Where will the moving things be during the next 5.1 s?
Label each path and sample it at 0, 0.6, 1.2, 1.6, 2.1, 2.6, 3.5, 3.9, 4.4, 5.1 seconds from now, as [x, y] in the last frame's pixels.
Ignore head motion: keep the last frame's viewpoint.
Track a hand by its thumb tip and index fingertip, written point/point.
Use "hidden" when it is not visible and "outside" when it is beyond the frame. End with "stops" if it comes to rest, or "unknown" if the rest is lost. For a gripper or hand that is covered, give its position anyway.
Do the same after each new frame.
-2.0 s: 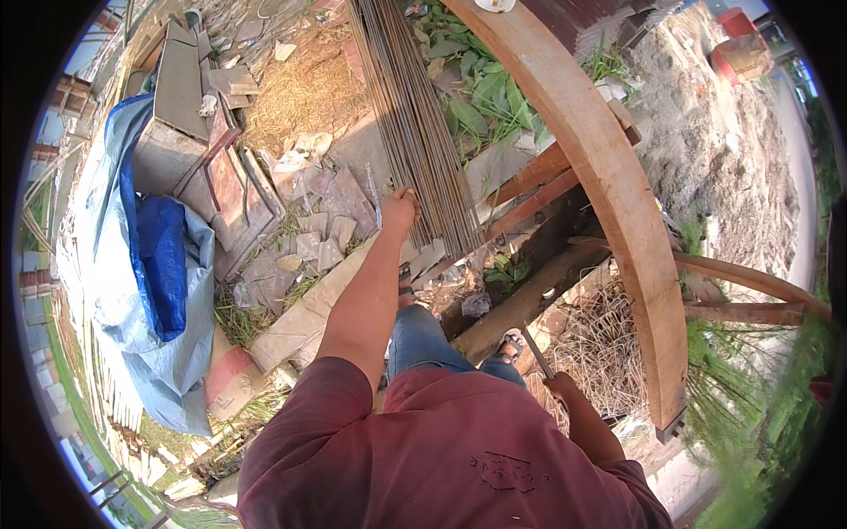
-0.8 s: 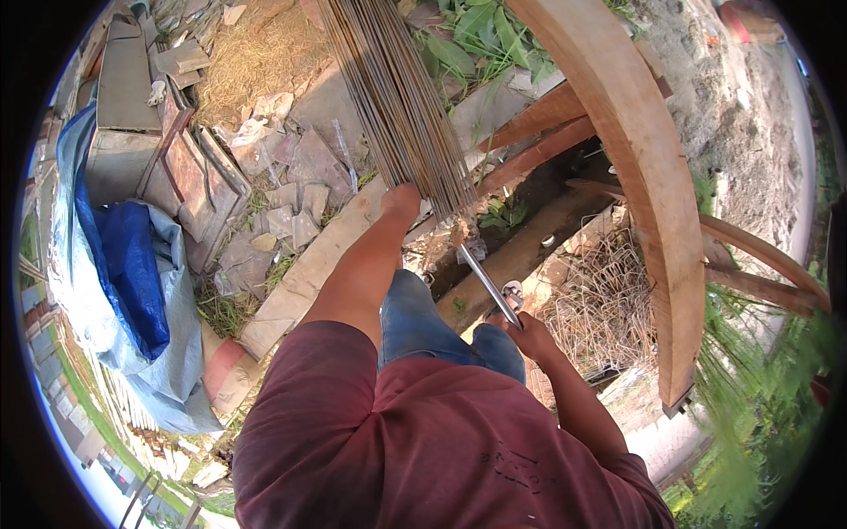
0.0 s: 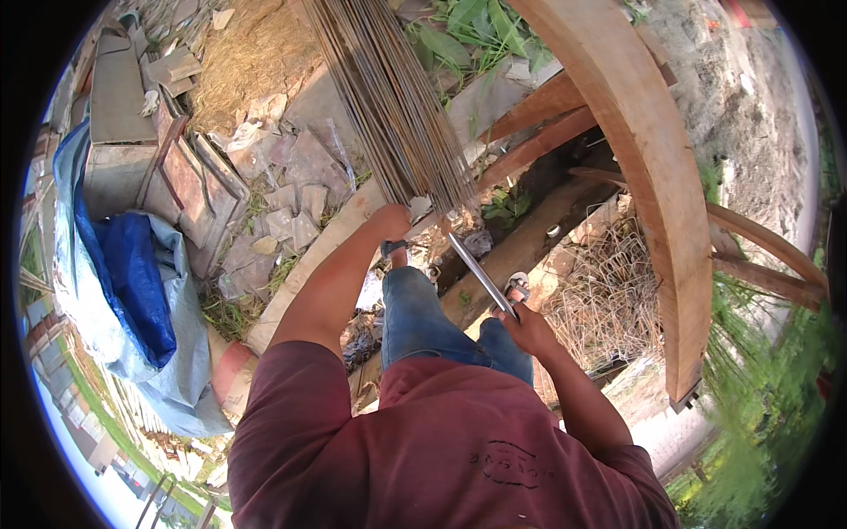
metal rebar bending wrench: [479, 274] [534, 308] [549, 349] [535, 329] [545, 349] [548, 365] [562, 308] [569, 339] [589, 351] [568, 357]
thin steel rebar rod: hidden hidden hidden hidden hidden hidden [343, 59] [403, 99] [516, 262] [388, 405]
left hand: [410, 229]/[404, 228] [417, 227]/[411, 228] [421, 189]/[410, 193] [393, 195]/[384, 196] [467, 173]/[468, 172] [459, 230]/[464, 226] [383, 197]/[392, 199] [421, 286]/[423, 291] [509, 370]/[516, 377] [440, 454]/[447, 456]
right hand: [505, 317]/[513, 318] [538, 336]/[551, 340] [547, 368]/[553, 376] [535, 350]/[543, 358] [541, 369]/[547, 378] [540, 381]/[542, 388] [554, 324]/[555, 332] [562, 354]/[561, 357] [584, 364]/[583, 368] [569, 378]/[578, 379]

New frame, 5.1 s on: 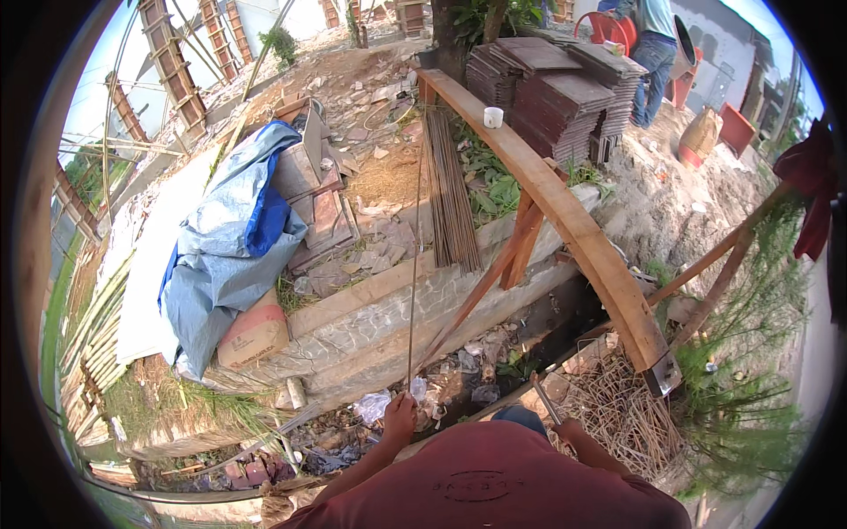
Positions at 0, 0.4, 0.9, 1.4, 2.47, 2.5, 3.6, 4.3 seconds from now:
metal rebar bending wrench: [548, 405] [542, 401] [511, 353] [475, 336] [632, 239] [636, 231] [584, 234] [567, 224]
thin steel rebar rod: [416, 258] [488, 288] [484, 310] [486, 301] [493, 281] [492, 282] [506, 236] [486, 230]
left hand: [409, 395]/[414, 407] [409, 441]/[409, 454] [424, 473]/[422, 486] [420, 451]/[421, 451] [383, 394]/[381, 397] [382, 392]/[380, 395] [393, 373]/[391, 388] [400, 374]/[399, 391]
right hand: [550, 428]/[561, 436] [548, 422]/[559, 423] [502, 371]/[502, 373] [458, 343]/[458, 348] [641, 277]/[649, 284] [645, 271]/[654, 278] [602, 285]/[611, 284] [586, 259]/[596, 262]

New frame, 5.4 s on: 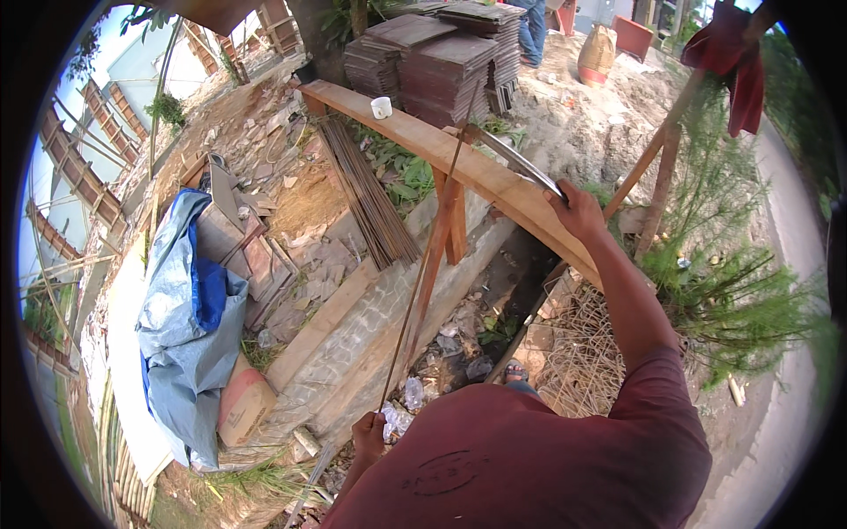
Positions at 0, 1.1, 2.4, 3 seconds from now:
metal rebar bending wrench: [517, 161] [521, 168] [503, 187] [585, 233]
thin steel rebar rod: [429, 245] [422, 236] [426, 259] [418, 274]
left hand: [381, 415]/[382, 425] [391, 386]/[395, 400] [403, 406]/[407, 419] [392, 411]/[395, 426]
right hand: [550, 195]/[558, 193] [545, 211]/[559, 205] [531, 223]/[545, 218] [596, 246]/[600, 239]

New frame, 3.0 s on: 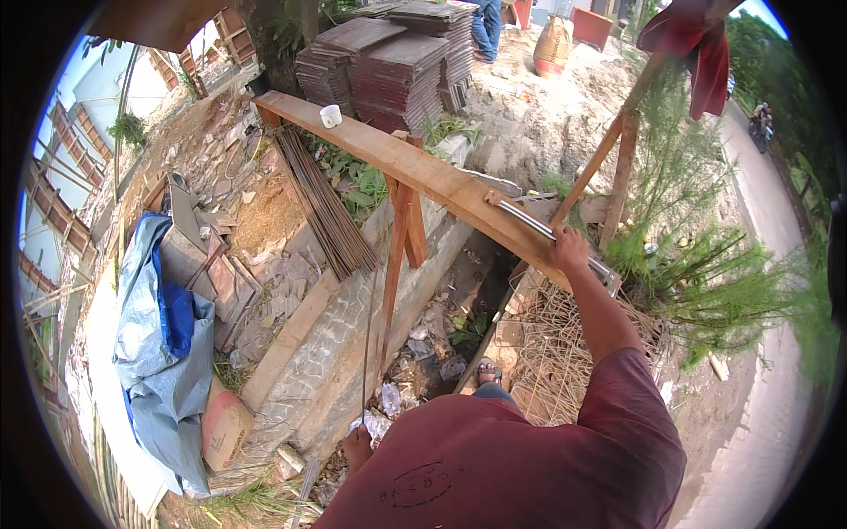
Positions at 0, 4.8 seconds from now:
thin steel rebar rod: [373, 284] [361, 310]
right hand: [553, 241]/[557, 234] [530, 341]/[539, 342]

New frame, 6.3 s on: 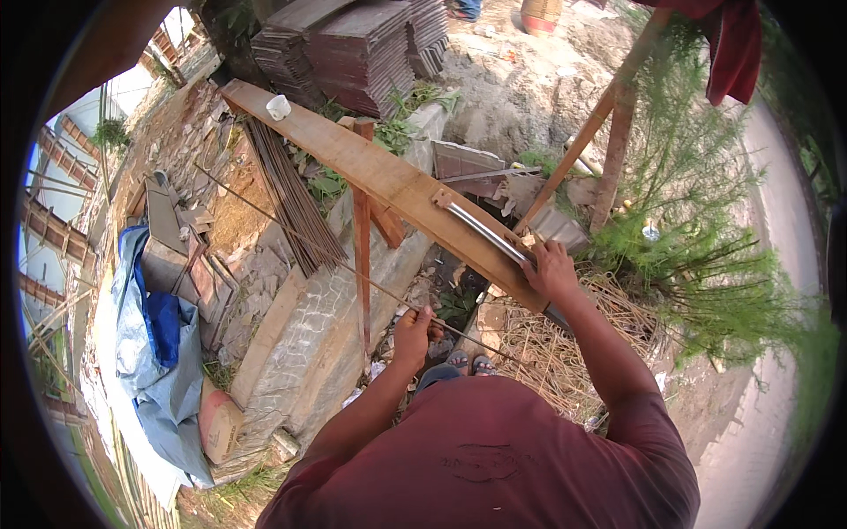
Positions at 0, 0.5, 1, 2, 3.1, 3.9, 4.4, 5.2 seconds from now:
metal rebar bending wrench: [495, 239] [529, 278] [629, 315] [659, 348] [662, 328] [637, 296] [626, 287] [631, 283]
thin steel rebar rod: [351, 270] [387, 247] [487, 241] [492, 234] [536, 279] [539, 287] [541, 292] [559, 293]
left hand: [426, 307]/[432, 317] [448, 292]/[453, 303] [526, 267]/[525, 281] [499, 237]/[473, 218] [496, 239]/[475, 218] unknown
right hand: [527, 266]/[535, 251] [535, 337]/[545, 333] [616, 362]/[625, 366] [646, 376]/[651, 380] [675, 345]/[685, 344] [652, 289]/[657, 286] [638, 274]/[645, 270] [648, 272]/[647, 269]

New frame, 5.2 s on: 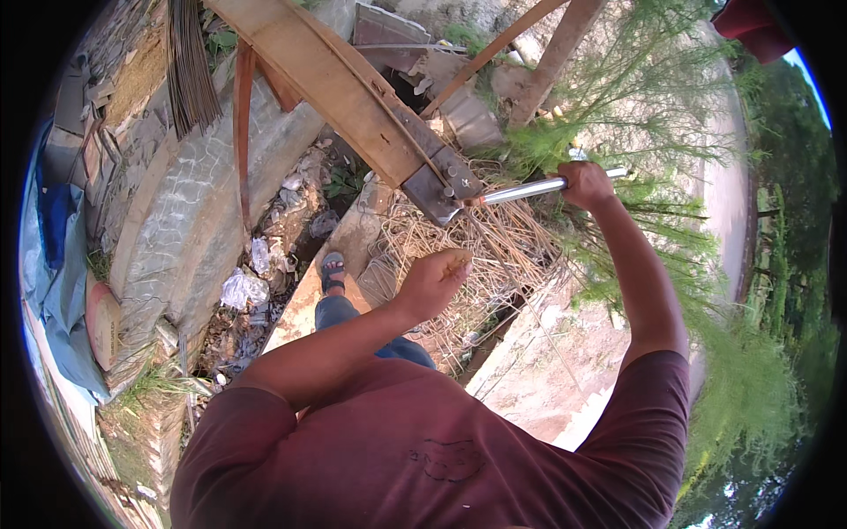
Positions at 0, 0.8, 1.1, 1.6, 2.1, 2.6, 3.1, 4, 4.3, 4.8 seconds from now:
metal rebar bending wrench: [540, 188] [533, 183] [522, 176] [519, 191] [546, 194] [513, 266] [504, 270] [420, 295] [451, 299] [517, 268]
thin steel rebar rod: [434, 169] [438, 172] [433, 169] [429, 164] [461, 216] [434, 244] [431, 190] [405, 165] [426, 184] [447, 190]
left hand: [464, 259]/[466, 254] [480, 234]/[488, 247] [473, 218]/[476, 230] [463, 240]/[456, 246] [468, 465]/[471, 469] [300, 432]/[301, 445] [248, 410]/[244, 415] [170, 348]/[167, 359] [220, 330]/[219, 341] [263, 346]/[251, 348]
right hand: [565, 186]/[565, 183] [559, 192]/[563, 186] [569, 186]/[573, 185] [562, 219]/[575, 214] [583, 231]/[589, 224] [525, 299]/[542, 300] [521, 312]/[532, 304] [434, 356]/[424, 375] [459, 344]/[446, 361] [483, 332]/[489, 334]

